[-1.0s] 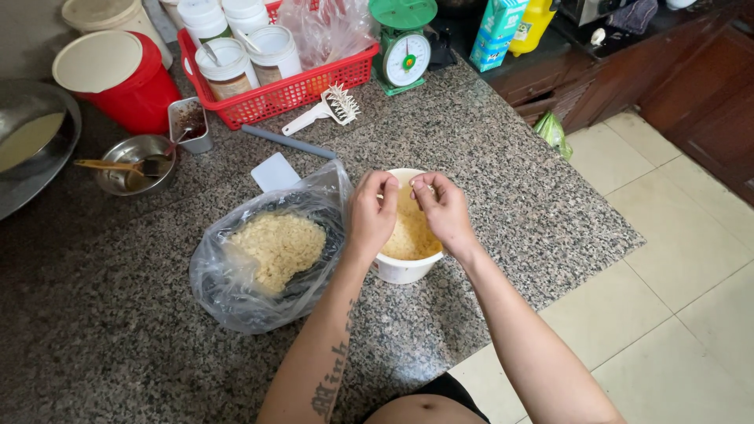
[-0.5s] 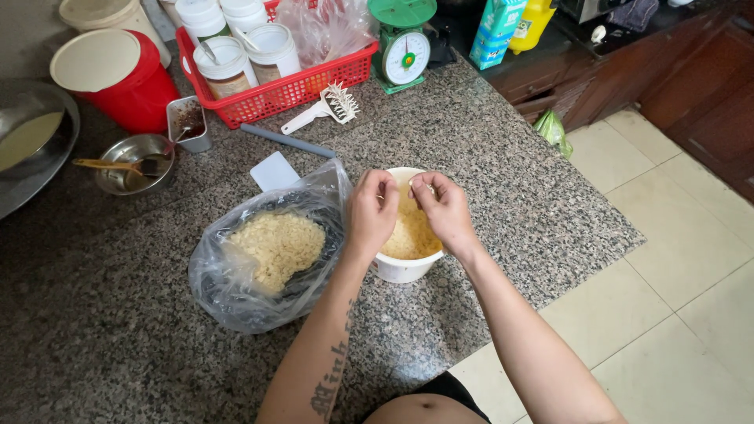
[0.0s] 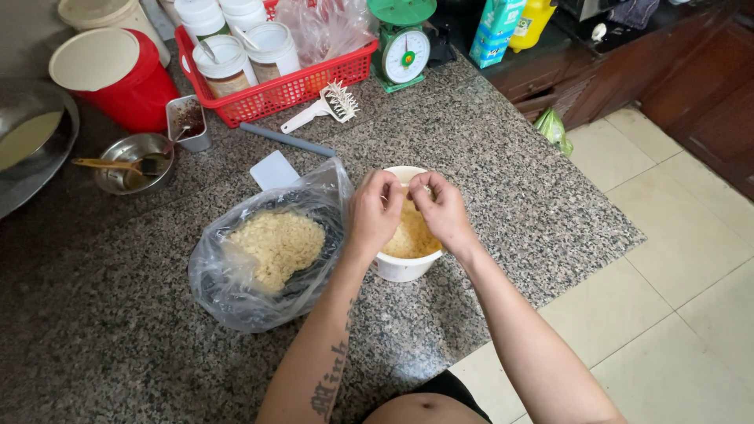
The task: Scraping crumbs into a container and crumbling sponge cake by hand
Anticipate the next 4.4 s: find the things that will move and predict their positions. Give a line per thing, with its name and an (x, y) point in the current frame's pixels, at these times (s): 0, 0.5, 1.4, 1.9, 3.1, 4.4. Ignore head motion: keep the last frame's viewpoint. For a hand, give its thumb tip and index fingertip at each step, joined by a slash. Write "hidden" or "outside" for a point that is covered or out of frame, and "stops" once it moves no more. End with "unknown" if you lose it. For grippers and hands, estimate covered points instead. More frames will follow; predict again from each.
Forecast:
right hand: (413, 183)/(409, 188) (409, 188)/(406, 190) (416, 183)/(412, 185) (405, 188)/(405, 187) (415, 191)/(408, 164) (409, 187)/(406, 188)

